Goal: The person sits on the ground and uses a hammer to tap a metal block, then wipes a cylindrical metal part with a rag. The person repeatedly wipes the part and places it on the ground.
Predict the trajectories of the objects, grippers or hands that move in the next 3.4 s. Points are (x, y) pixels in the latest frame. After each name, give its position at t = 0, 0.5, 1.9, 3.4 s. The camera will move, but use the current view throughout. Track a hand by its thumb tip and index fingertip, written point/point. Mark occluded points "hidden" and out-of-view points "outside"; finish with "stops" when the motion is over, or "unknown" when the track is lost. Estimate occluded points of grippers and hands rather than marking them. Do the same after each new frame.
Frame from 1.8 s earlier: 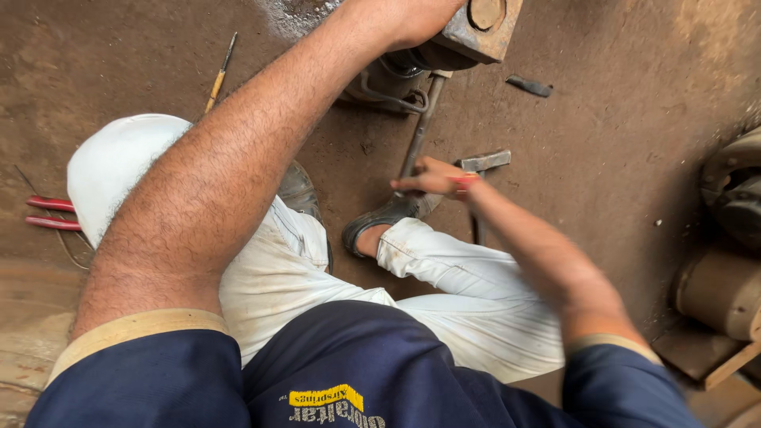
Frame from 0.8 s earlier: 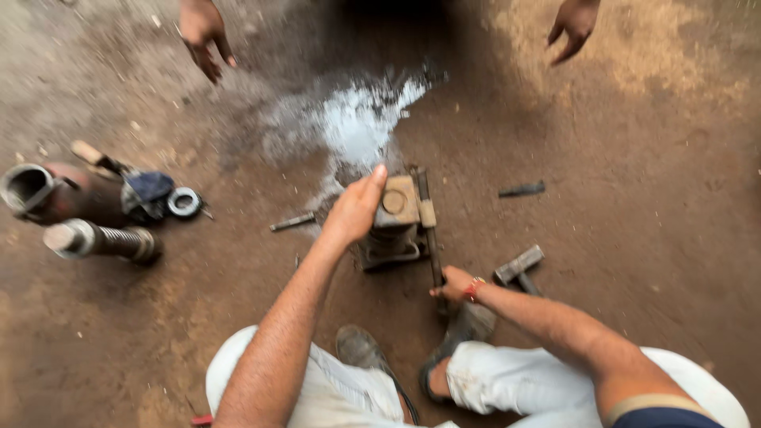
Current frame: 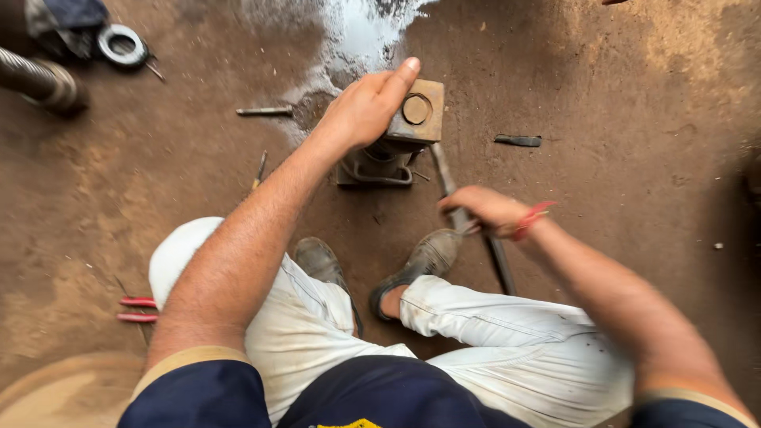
threaded jack ram with square metal head: (408, 119) (414, 120) (423, 123) (424, 118)
left hand: (411, 66)/(406, 94) (413, 67)/(410, 95) (421, 68)/(416, 97) (426, 68)/(421, 76)
right hand: (443, 203)/(446, 214) (448, 204)/(453, 221) (452, 220)/(461, 237) (436, 227)/(449, 232)

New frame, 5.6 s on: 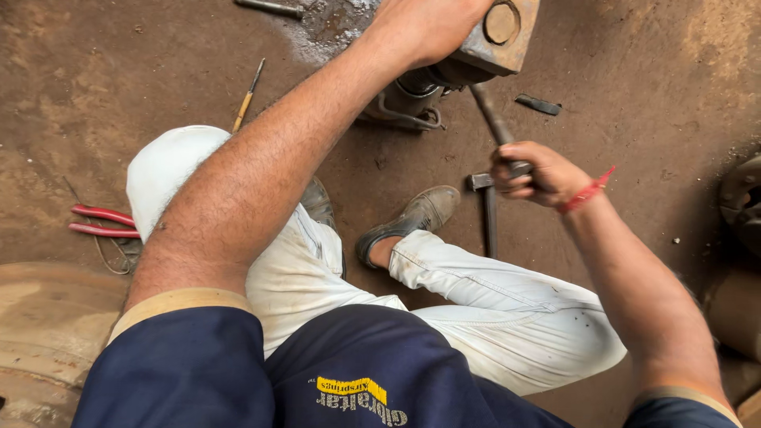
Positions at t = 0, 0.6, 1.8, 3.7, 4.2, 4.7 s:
steel jack handle rod: (492, 121) (481, 130) (439, 127) (454, 133) (448, 131) (440, 126)
right hand: (480, 163)/(485, 183) (471, 158)/(465, 170) (410, 164)/(419, 174) (446, 169)/(449, 183) (438, 170)/(441, 183) (423, 166)/(428, 180)

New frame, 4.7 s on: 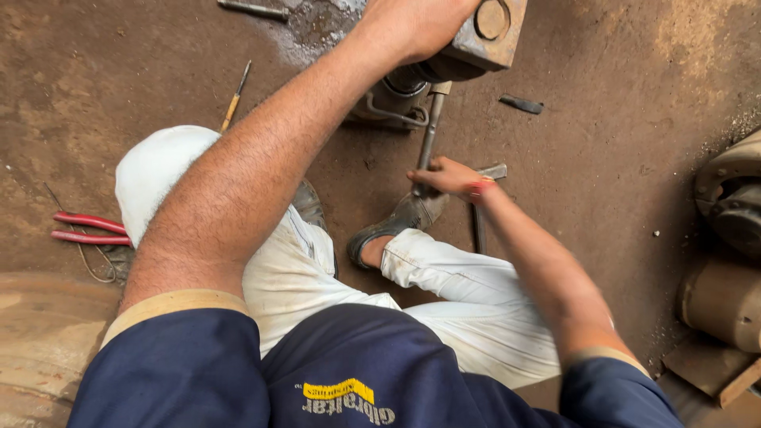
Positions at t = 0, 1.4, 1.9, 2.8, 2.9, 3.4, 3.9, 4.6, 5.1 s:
threaded jack ram with square metal head: (466, 45) (466, 54) (466, 56) (475, 55) (480, 57) (457, 39) (441, 22) (449, 94) (519, 234)
steel jack handle rod: (430, 128) (430, 129) (466, 119) (427, 129) stops
left hand: outside/(460, 0) outside/(463, 10) outside/(461, 15) (468, 57)/(462, 6) (454, 21)/(459, 11) outside outside outside/(387, 44) (363, 136)/(442, 190)
right hand: (415, 169)/(420, 182) (421, 161)/(422, 166) (467, 136)/(461, 152) (568, 67)/(515, 27) (571, 50)/outside (546, 34)/outside outside (515, 111)/(467, 67) (561, 401)/(556, 290)

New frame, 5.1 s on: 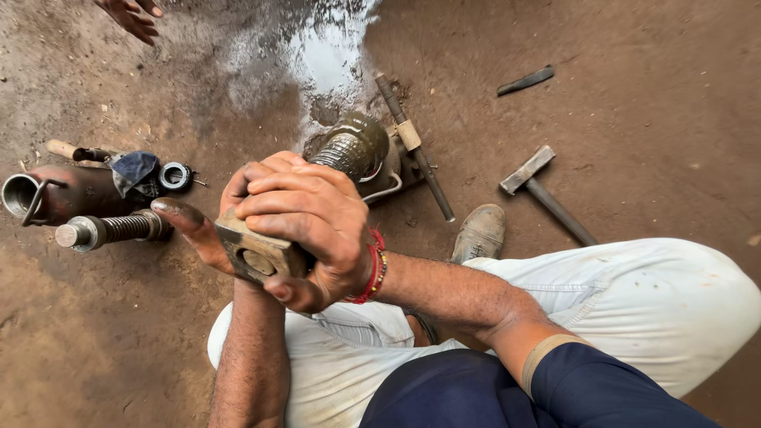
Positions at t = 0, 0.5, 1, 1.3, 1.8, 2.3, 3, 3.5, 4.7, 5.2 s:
threaded jack ram with square metal head: (312, 193) (405, 233) (394, 236) (408, 247) (395, 224) (417, 213) (445, 219) (448, 221) (442, 221) (451, 220)
left hand: (155, 213)/(274, 198) (282, 210)/(375, 138) (223, 274)/(312, 190) (246, 279)/(336, 194) (316, 195)/(412, 163) (402, 234)/(443, 202) (453, 304)/(453, 259) (453, 237)/(464, 222) (454, 242)/(459, 218) (462, 237)/(464, 221)
right hand: (267, 283)/(255, 220) (487, 266)/(410, 204) outside/(350, 388) outside/(350, 354) (498, 210)/(432, 193) (479, 191)/(461, 187) (473, 236)/(457, 224) (442, 260)/(448, 230) (468, 222)/(443, 215) (477, 218)/(453, 225)

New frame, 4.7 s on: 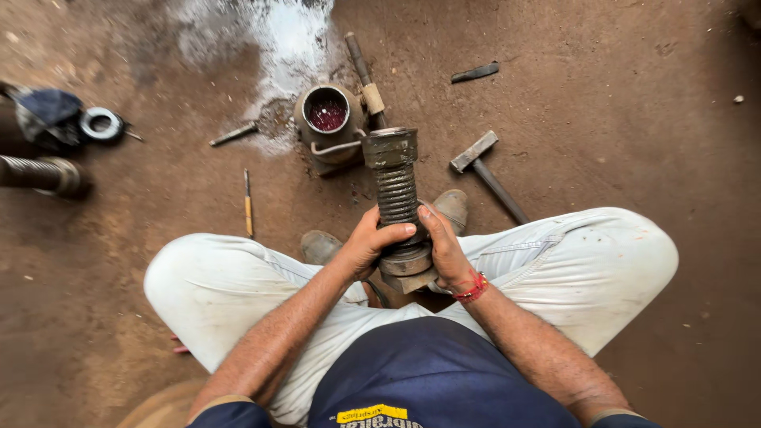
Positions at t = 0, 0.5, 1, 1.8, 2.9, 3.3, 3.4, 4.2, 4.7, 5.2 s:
threaded jack ram with square metal head: (400, 208) (406, 209) (417, 212) (420, 211) (405, 211) (406, 212) (407, 212) (407, 217) stops
left hand: (410, 228)/(414, 207) (418, 224)/(418, 210) (430, 240)/(410, 218) (432, 237)/(410, 218) (419, 229)/(413, 214) (420, 229)/(415, 214) (420, 228)/(415, 215) (414, 235)/(411, 223) stops
right hand: (425, 209)/(401, 203) (430, 208)/(407, 215) (442, 206)/(412, 212) (441, 206)/(413, 214) (428, 211)/(401, 211) (426, 211)/(403, 213) (423, 212)/(405, 213) (417, 217)/(402, 216) stops

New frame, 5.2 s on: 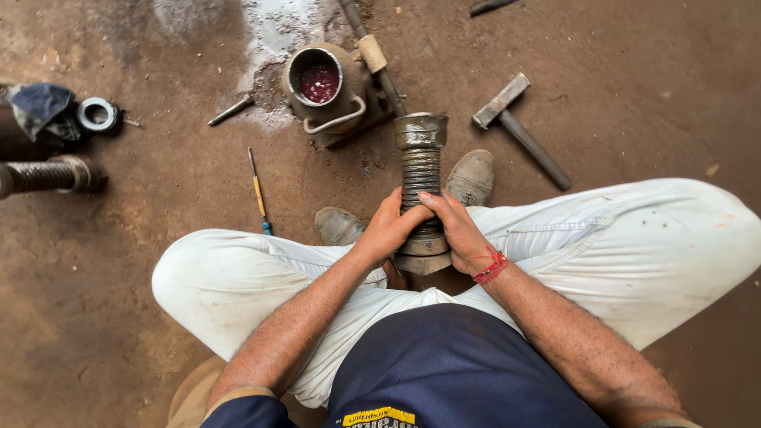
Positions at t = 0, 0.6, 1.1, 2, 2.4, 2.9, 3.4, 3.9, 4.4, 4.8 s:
threaded jack ram with square metal head: (422, 190) (419, 190) (434, 182) (423, 187) (409, 182) (399, 182) (406, 188) (407, 190) (412, 181) (397, 163)
left hand: (429, 207)/(425, 194) (428, 208)/(425, 191) (442, 205)/(438, 186) (432, 198)/(432, 185) (419, 184)/(421, 177) (411, 193)/(407, 178) (417, 202)/(408, 184) (416, 207)/(401, 190) (414, 203)/(396, 178) (398, 185)/(386, 162)
right hand: (426, 193)/(413, 191) (422, 195)/(412, 187) (442, 188)/(431, 188) (431, 188)/(414, 190) (418, 174)/(405, 178) (411, 166)/(402, 168) (401, 200)/(400, 190) (402, 195)/(401, 193) (396, 196)/(398, 189) (382, 191)/(397, 167)

